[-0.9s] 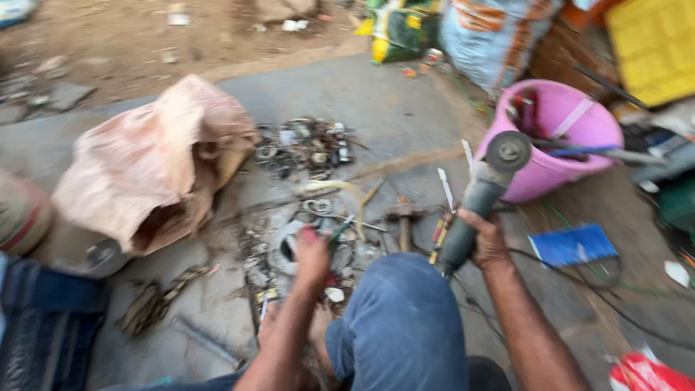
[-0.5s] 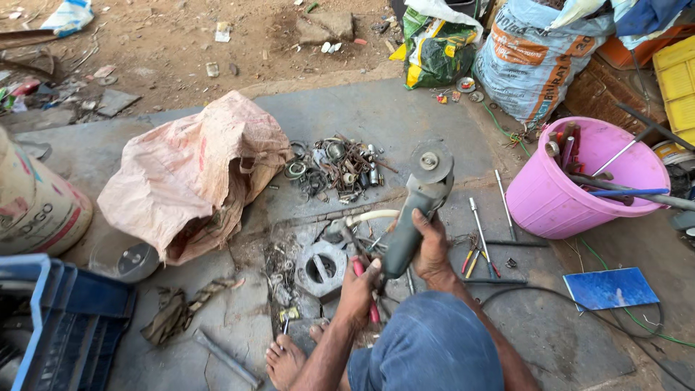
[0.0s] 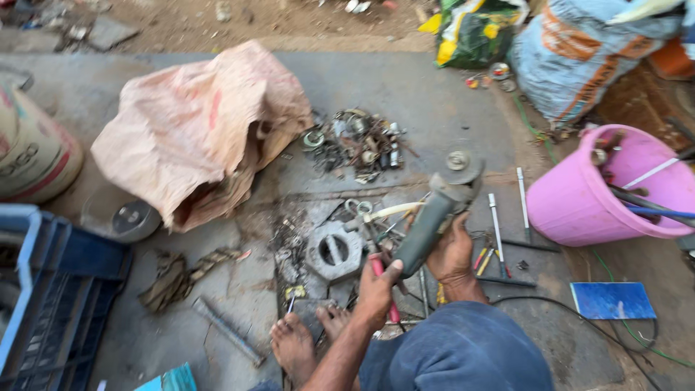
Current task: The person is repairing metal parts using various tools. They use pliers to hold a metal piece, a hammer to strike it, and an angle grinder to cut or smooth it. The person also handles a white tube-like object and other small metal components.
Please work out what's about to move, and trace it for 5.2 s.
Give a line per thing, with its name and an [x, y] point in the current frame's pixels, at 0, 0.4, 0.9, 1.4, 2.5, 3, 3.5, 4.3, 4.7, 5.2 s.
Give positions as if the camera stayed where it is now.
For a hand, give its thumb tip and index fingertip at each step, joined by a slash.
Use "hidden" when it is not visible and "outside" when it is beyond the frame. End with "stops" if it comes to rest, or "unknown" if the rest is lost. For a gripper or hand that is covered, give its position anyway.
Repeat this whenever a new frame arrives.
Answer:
grey-green angle grinder: [439, 212] [429, 214] [400, 225] [429, 221] [362, 236] stops
red-handled pliers: [377, 264] [361, 263] [275, 252] [289, 242] [290, 258] [290, 254] [291, 251] [292, 255] stops
white hose with metal fitting: [404, 207] [394, 211] [342, 222] [361, 200] [360, 275] [353, 268] [348, 267] [351, 268] stops
left hand: [399, 260]/[392, 255] [381, 265]/[366, 262] [283, 262]/[285, 258] [292, 249]/[308, 245] [288, 273]/[285, 279] [287, 273]/[288, 277] [289, 261]/[289, 271] [290, 259]/[289, 264] stops
right hand: [470, 211]/[425, 203] [460, 211]/[420, 210] [409, 206]/[393, 219] [426, 233]/[418, 222] [346, 243]/[367, 217] [338, 238]/[355, 221] [343, 238]/[360, 222] stops

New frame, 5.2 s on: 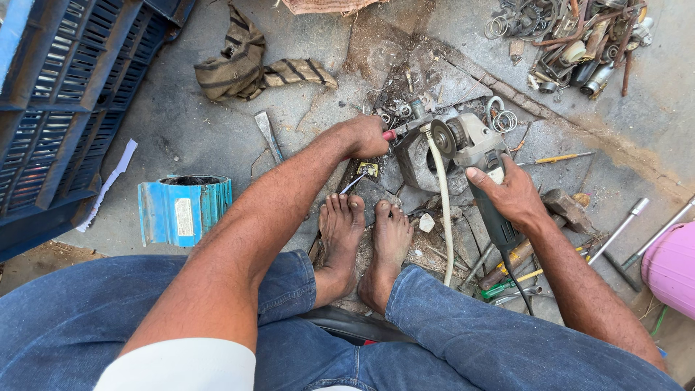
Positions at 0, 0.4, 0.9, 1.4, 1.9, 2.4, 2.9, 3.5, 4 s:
left hand: [381, 142]/[375, 142] [385, 142]/[377, 144] [387, 141]/[374, 143] [384, 144]/[373, 149] [387, 141]/[376, 149] [385, 141]/[378, 150] [388, 140]/[379, 149] [391, 137]/[376, 154] [396, 133]/[376, 154]

